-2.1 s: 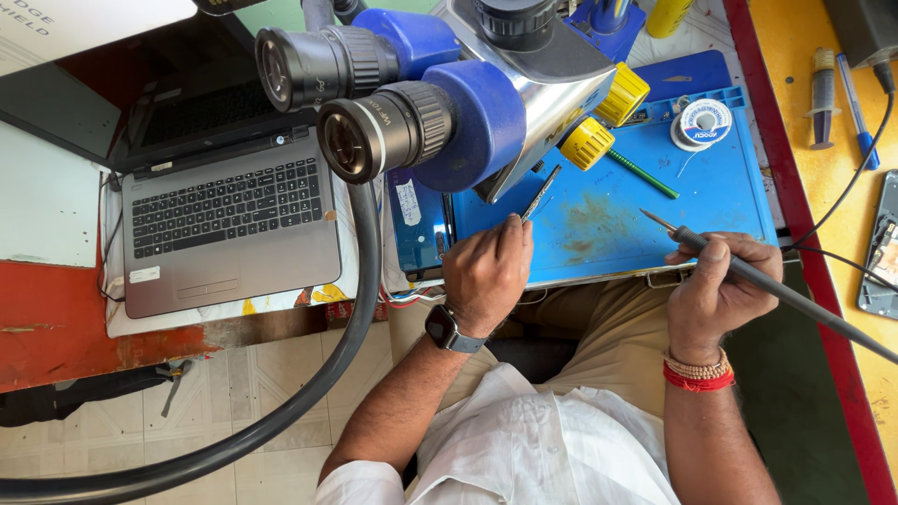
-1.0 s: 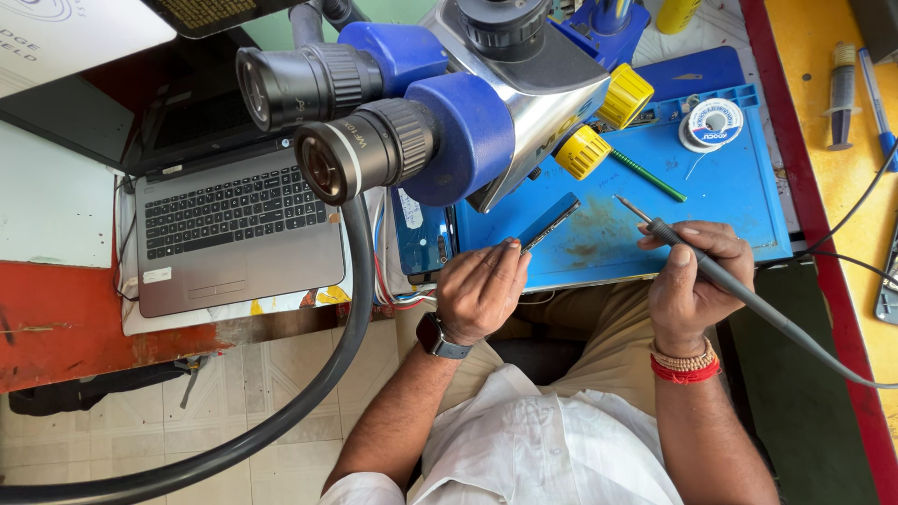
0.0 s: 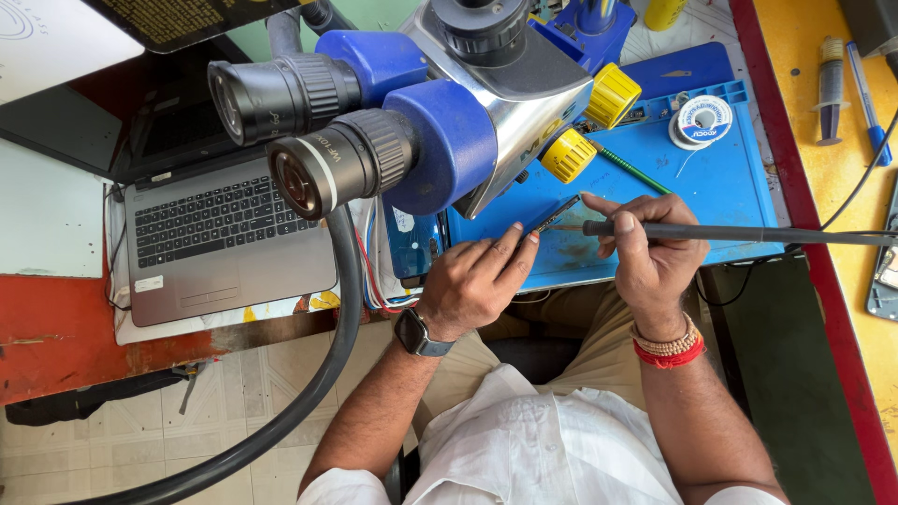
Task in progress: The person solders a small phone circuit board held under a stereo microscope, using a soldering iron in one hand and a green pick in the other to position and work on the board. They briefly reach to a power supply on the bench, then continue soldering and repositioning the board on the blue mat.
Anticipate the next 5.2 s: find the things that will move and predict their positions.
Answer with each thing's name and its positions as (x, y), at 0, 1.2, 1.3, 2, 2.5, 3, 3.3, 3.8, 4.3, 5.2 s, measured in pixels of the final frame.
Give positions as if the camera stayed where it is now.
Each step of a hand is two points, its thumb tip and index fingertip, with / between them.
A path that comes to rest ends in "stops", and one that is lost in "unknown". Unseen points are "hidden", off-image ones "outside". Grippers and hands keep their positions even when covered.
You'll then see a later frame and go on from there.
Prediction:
grey soldering iron: (662, 231) (748, 286) (734, 292) (756, 286) stops
small phone circuit board: (550, 219) (531, 215) (526, 208) stops
left hand: (519, 255)/(531, 234) (515, 240)/(505, 230) (512, 235)/(500, 224) stops
right hand: (628, 210)/(628, 223) (715, 259)/(723, 258) (696, 264)/(706, 262) (723, 260)/(735, 263) stops

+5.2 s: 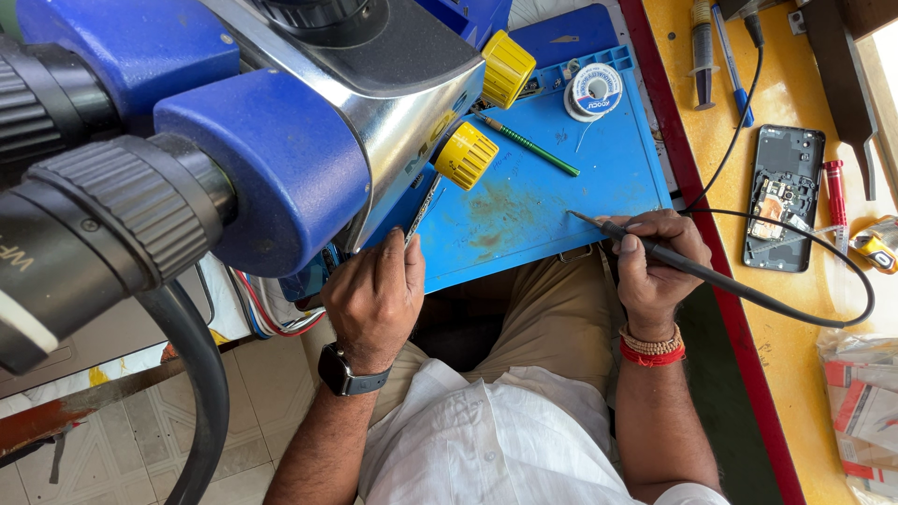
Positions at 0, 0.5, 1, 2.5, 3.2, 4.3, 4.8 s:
grey soldering iron: (658, 252) (656, 251) (656, 251) (638, 278) (656, 261) stops
right hand: (628, 229)/(637, 232) (626, 230)/(634, 231) (625, 229)/(633, 230) (609, 250)/(623, 249) (622, 235)/(633, 236) stops

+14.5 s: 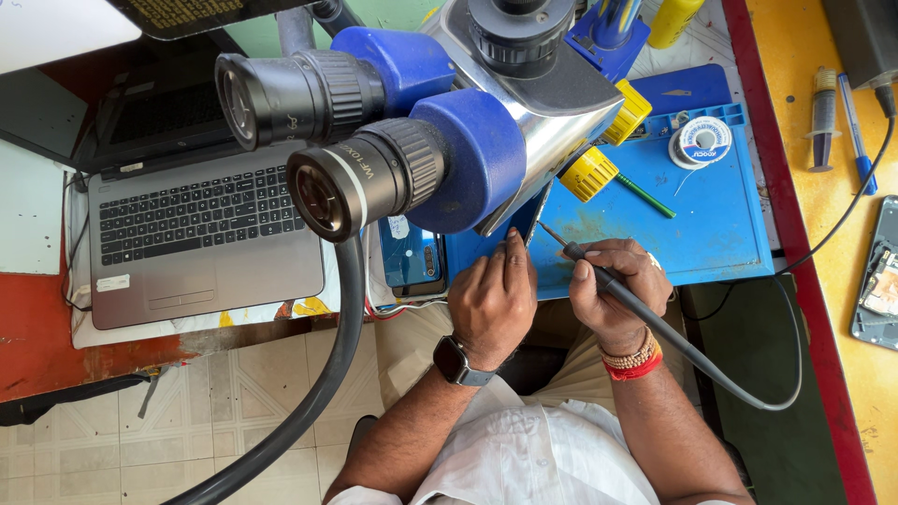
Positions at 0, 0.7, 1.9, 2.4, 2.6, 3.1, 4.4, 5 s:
grey soldering iron: (615, 288) (616, 288) (645, 284) (647, 281) (646, 284) (664, 253) (663, 266) (663, 267)
small phone circuit board: (532, 213) (532, 215) (537, 216) (542, 223) (543, 225) (544, 224) (552, 237) (552, 238)
left hand: (523, 252)/(513, 228) (524, 251)/(513, 229) (517, 252)/(512, 233) (513, 254)/(512, 234) (513, 254)/(514, 233) (513, 259)/(530, 237) (518, 268)/(538, 252) (516, 266)/(541, 253)
right hand: (577, 254)/(597, 256) (579, 254)/(596, 256) (614, 258)/(625, 257) (617, 257)/(625, 260) (613, 258)/(624, 261) (630, 230)/(631, 236) (623, 244)/(627, 250) (624, 244)/(628, 250)

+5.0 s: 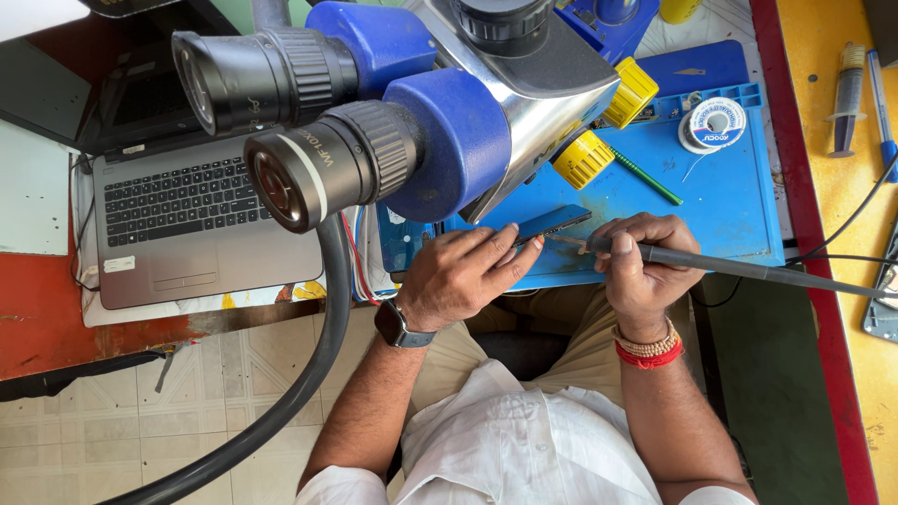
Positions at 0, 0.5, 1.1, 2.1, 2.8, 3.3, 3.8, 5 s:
grey soldering iron: (665, 257) (665, 257) (669, 259) (752, 311) (748, 305) (748, 306) (641, 288) (605, 271)
small phone circuit board: (551, 224) (551, 225) (552, 224) (528, 204) (525, 203) stops
left hand: (514, 253)/(538, 240) (514, 253)/(538, 240) (513, 254)/(536, 241) (507, 230)/(502, 213) stops
right hand: (626, 232)/(630, 238) (626, 232)/(629, 239) (631, 233)/(633, 242) (710, 277)/(731, 279) (706, 274)/(724, 275) (709, 274)/(727, 276) (609, 259)/(625, 257) (569, 238)/(590, 238)

